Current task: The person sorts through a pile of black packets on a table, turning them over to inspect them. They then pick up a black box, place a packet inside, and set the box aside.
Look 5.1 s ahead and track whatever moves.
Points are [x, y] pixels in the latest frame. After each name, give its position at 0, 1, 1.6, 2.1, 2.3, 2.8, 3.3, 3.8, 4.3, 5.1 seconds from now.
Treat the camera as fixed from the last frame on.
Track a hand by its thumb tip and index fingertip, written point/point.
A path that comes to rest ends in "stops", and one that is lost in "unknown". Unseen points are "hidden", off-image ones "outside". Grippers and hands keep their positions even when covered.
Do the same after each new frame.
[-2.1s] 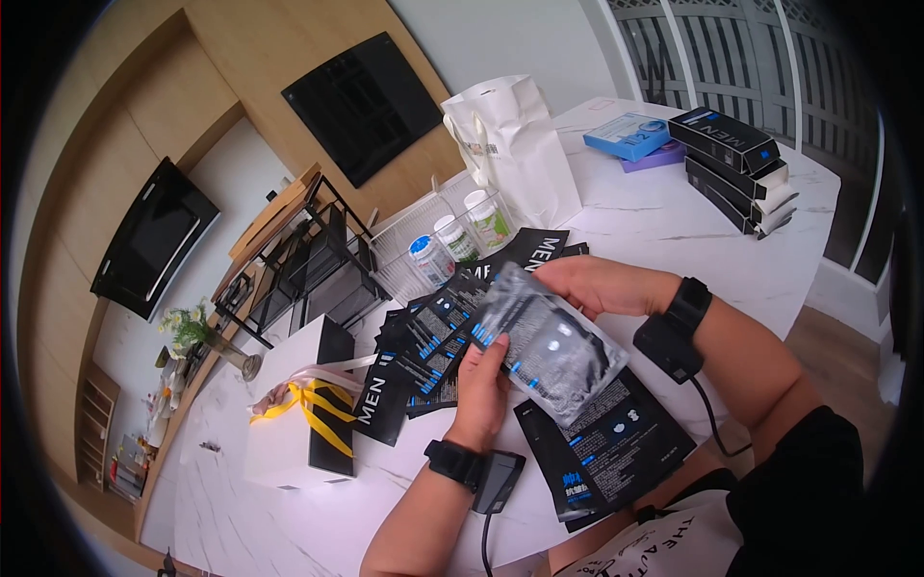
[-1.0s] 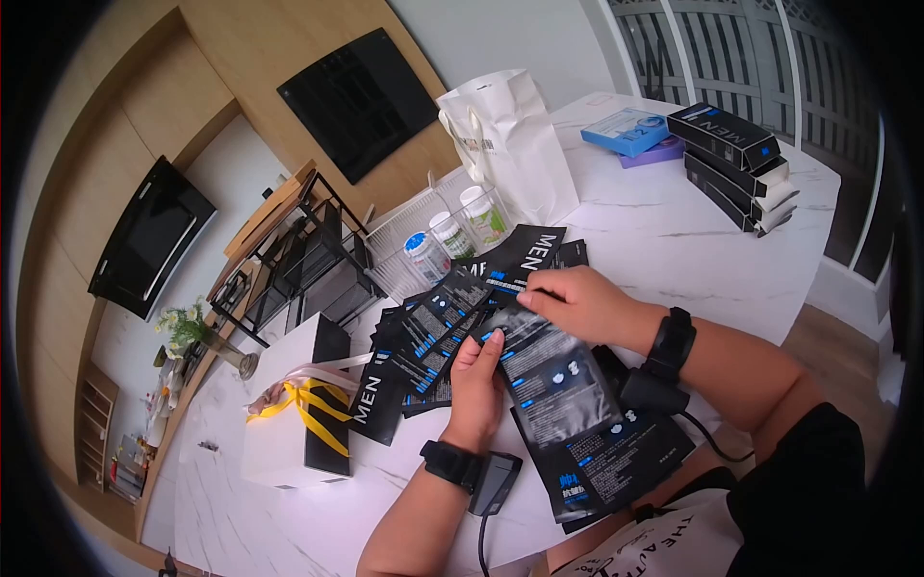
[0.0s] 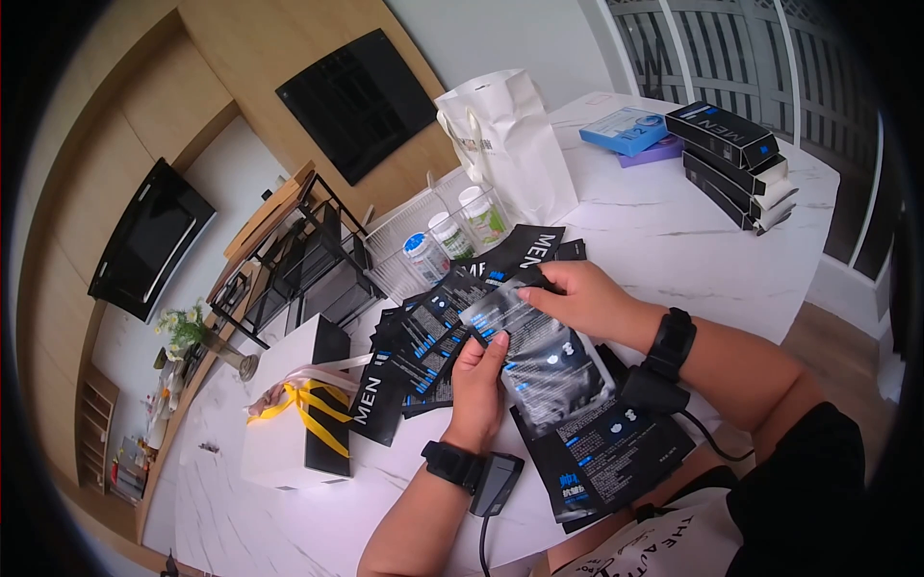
black MEN packet: [539, 352] [515, 325] [512, 316] [518, 299] [517, 288] [503, 266] [494, 270] [510, 269] [503, 253] [553, 357]
right hand: [523, 300]/[527, 301] [517, 294]/[518, 310] [519, 301]/[524, 308] [527, 274]/[534, 290] [529, 274]/[526, 285] [521, 293]/[520, 289] [516, 303]/[518, 299] [537, 258]/[535, 285] [538, 254]/[552, 276] [528, 280]/[517, 270]

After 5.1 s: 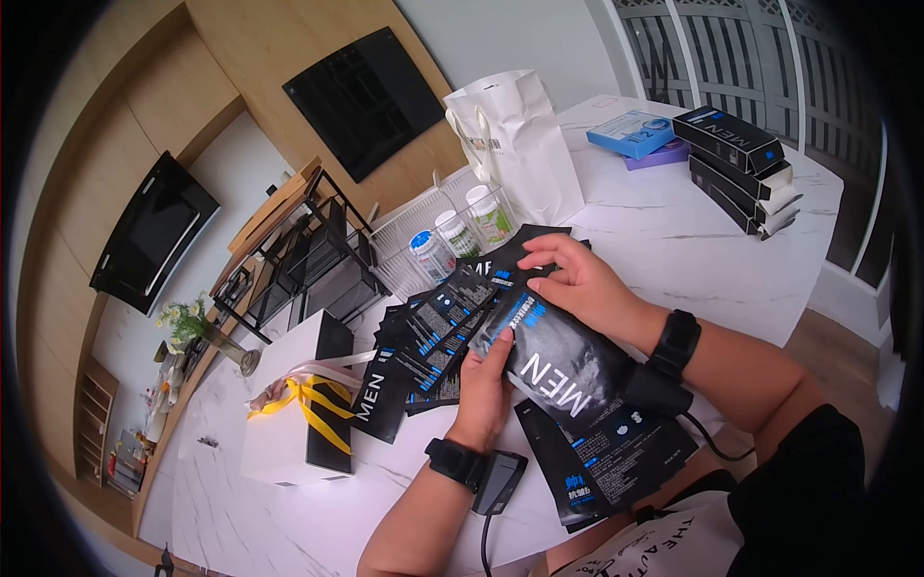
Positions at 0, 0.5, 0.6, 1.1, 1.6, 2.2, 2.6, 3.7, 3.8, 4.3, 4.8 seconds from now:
black MEN packet: [559, 356] [565, 366] [565, 366] [564, 367] [564, 365] [549, 333] [544, 323] [525, 300] [523, 294] [519, 290] [517, 267]
right hand: [536, 279]/[525, 269] [533, 292]/[535, 296] [531, 295]/[534, 295] [526, 312]/[535, 308] [524, 315]/[529, 311] [528, 298]/[522, 292] [530, 298]/[523, 286] [532, 292]/[526, 287] [531, 294]/[525, 289] [531, 293]/[530, 285] [532, 286]/[529, 276]

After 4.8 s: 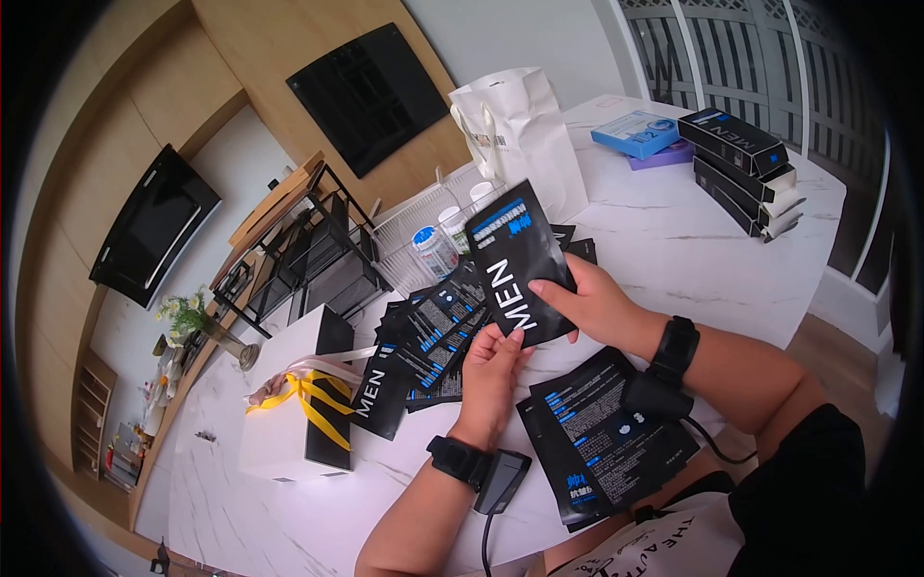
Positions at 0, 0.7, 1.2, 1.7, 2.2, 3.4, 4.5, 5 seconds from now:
black MEN packet: [521, 264] [518, 255] [545, 302] [565, 342] [596, 407] [588, 456] [462, 418] [541, 374]
stack of black MEN packets: [606, 434] [606, 434] [606, 434] [606, 434] [606, 434] [673, 472] [617, 461] [546, 336]
left hand: [519, 332]/[521, 325] [518, 333]/[522, 325] [514, 331]/[523, 328] [466, 325]/[505, 317] [548, 351]/[556, 335] [542, 521]/[507, 483] [519, 472]/[490, 437] [542, 372]/[497, 343]
right hand: [537, 284]/[533, 273] [543, 273]/[540, 256] [546, 257]/[542, 261] [556, 287]/[538, 260] [576, 367]/[584, 319] [559, 430]/[550, 364] [521, 416]/[489, 398] [564, 377]/[543, 329]

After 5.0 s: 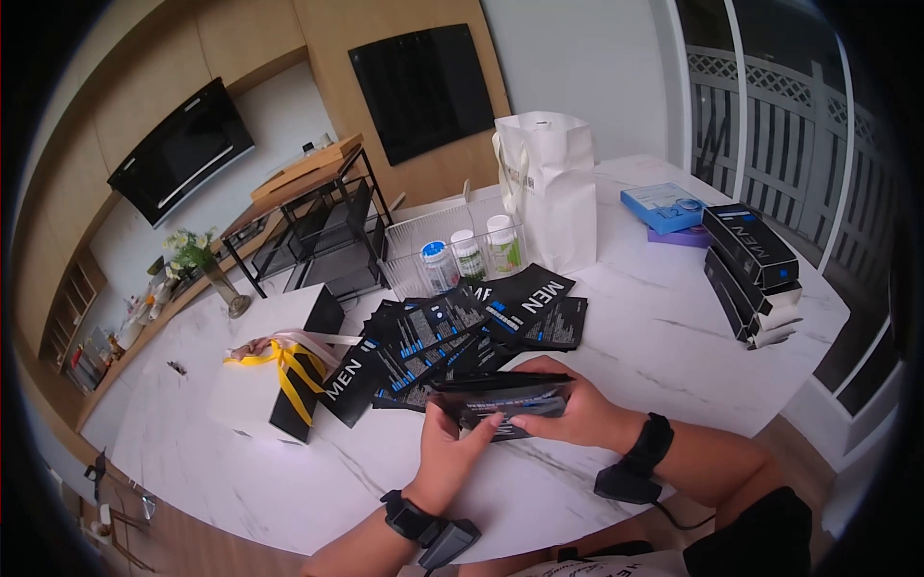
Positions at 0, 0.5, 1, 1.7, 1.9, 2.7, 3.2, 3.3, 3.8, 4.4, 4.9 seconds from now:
black MEN packet: [498, 414] [503, 411] [508, 410] [510, 403] [507, 417] [507, 411] [503, 409] [503, 406] [548, 364] [566, 444] [544, 450]
stack of black MEN packets: [500, 401] [496, 396] [500, 398] [498, 393] [495, 397] [498, 412] [485, 413] [487, 413] [450, 404] [417, 393] [414, 395]
black MEN packet: hidden hidden hidden hidden hidden hidden hidden hidden [466, 402] [435, 386] [432, 387]
left hand: [499, 413]/[468, 375] [501, 420]/[456, 370] [499, 426]/[464, 381] [500, 422]/[469, 377] [498, 426]/[465, 381] [487, 410]/[515, 408] [468, 414]/[515, 404] [473, 412]/[515, 404] [432, 391]/[470, 376] [408, 384]/[443, 367] [406, 383]/[439, 365]
right hand: [517, 423]/[512, 375] [515, 424]/[511, 378] [515, 426]/[515, 381] [517, 433]/[508, 408] [515, 431]/[508, 406] [512, 417]/[510, 369] [522, 392]/[526, 388] [524, 385]/[522, 388] [549, 364]/[545, 339] [549, 425]/[535, 428] [525, 446]/[514, 431]

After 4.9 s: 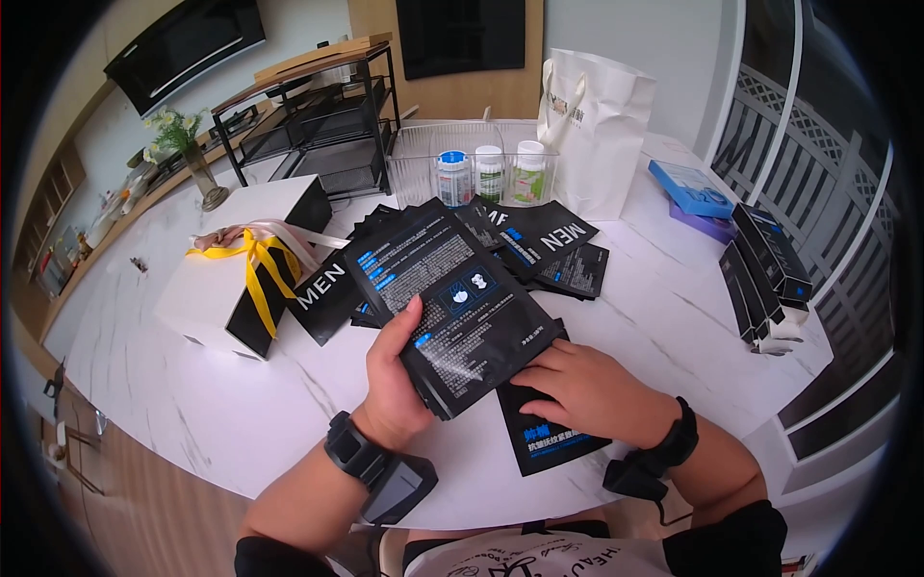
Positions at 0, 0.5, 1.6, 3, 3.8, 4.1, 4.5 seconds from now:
stack of black MEN packets: [448, 310] [458, 332] [463, 341] [492, 362] [452, 322] [441, 318] [457, 319]
black MEN packet: [453, 307] [465, 334] [542, 266] [563, 446] [563, 446] [563, 446] hidden
black MEN packet: hidden hidden [478, 345] [510, 367] [556, 338] [562, 373] [564, 397]
left hand: [417, 297]/[458, 282] [434, 304]/[495, 296] [424, 293]/[491, 298] [474, 330]/[510, 329] [458, 319]/[480, 308] [434, 313]/[455, 297] [434, 310]/[458, 296]
right hand: [536, 400]/[526, 379] [514, 424]/[487, 354] [593, 302]/[596, 259] [550, 346]/[566, 344] [570, 322]/[568, 281] [566, 366]/[571, 286] [573, 359]/[578, 313]

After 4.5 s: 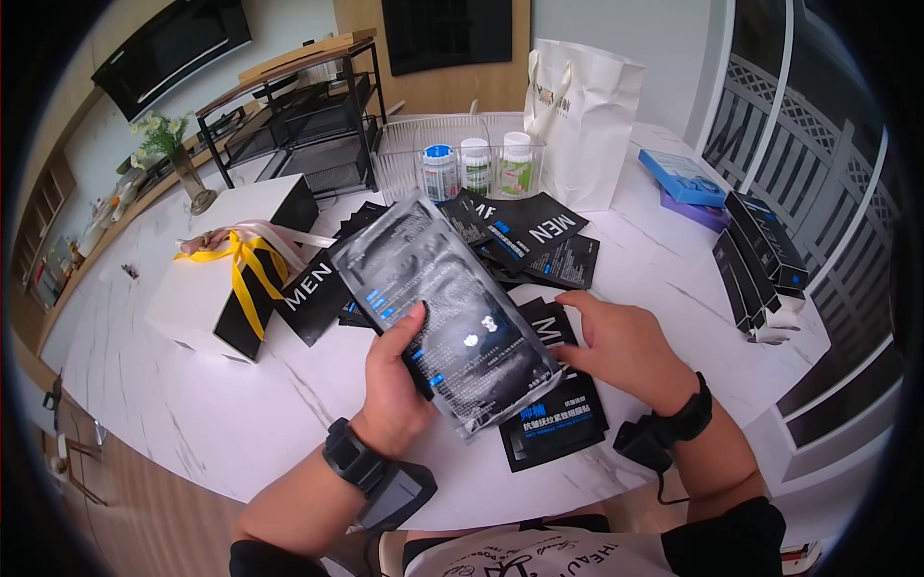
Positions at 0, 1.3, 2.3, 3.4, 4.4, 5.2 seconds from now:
stack of black MEN packets: [443, 316] [450, 325] [424, 306] [438, 312] [445, 316] [436, 312]
black MEN packet: [556, 392] [555, 443] [555, 443] hidden hidden hidden
black MEN packet: [446, 316] [525, 342] [596, 388] [556, 390] stops
black MEN packet: hidden [447, 318] [426, 303] [442, 307] [544, 236] [573, 291]
left hand: [419, 307]/[443, 292] [469, 330]/[491, 326] [421, 310]/[438, 294] [421, 304]/[459, 297] [443, 306]/[474, 306] [427, 313]/[453, 305]
right hand: [564, 354]/[568, 306] [586, 300]/[563, 284] [586, 325]/[572, 315] [546, 351]/[527, 339] [588, 293]/[577, 267] [624, 293]/[609, 266]

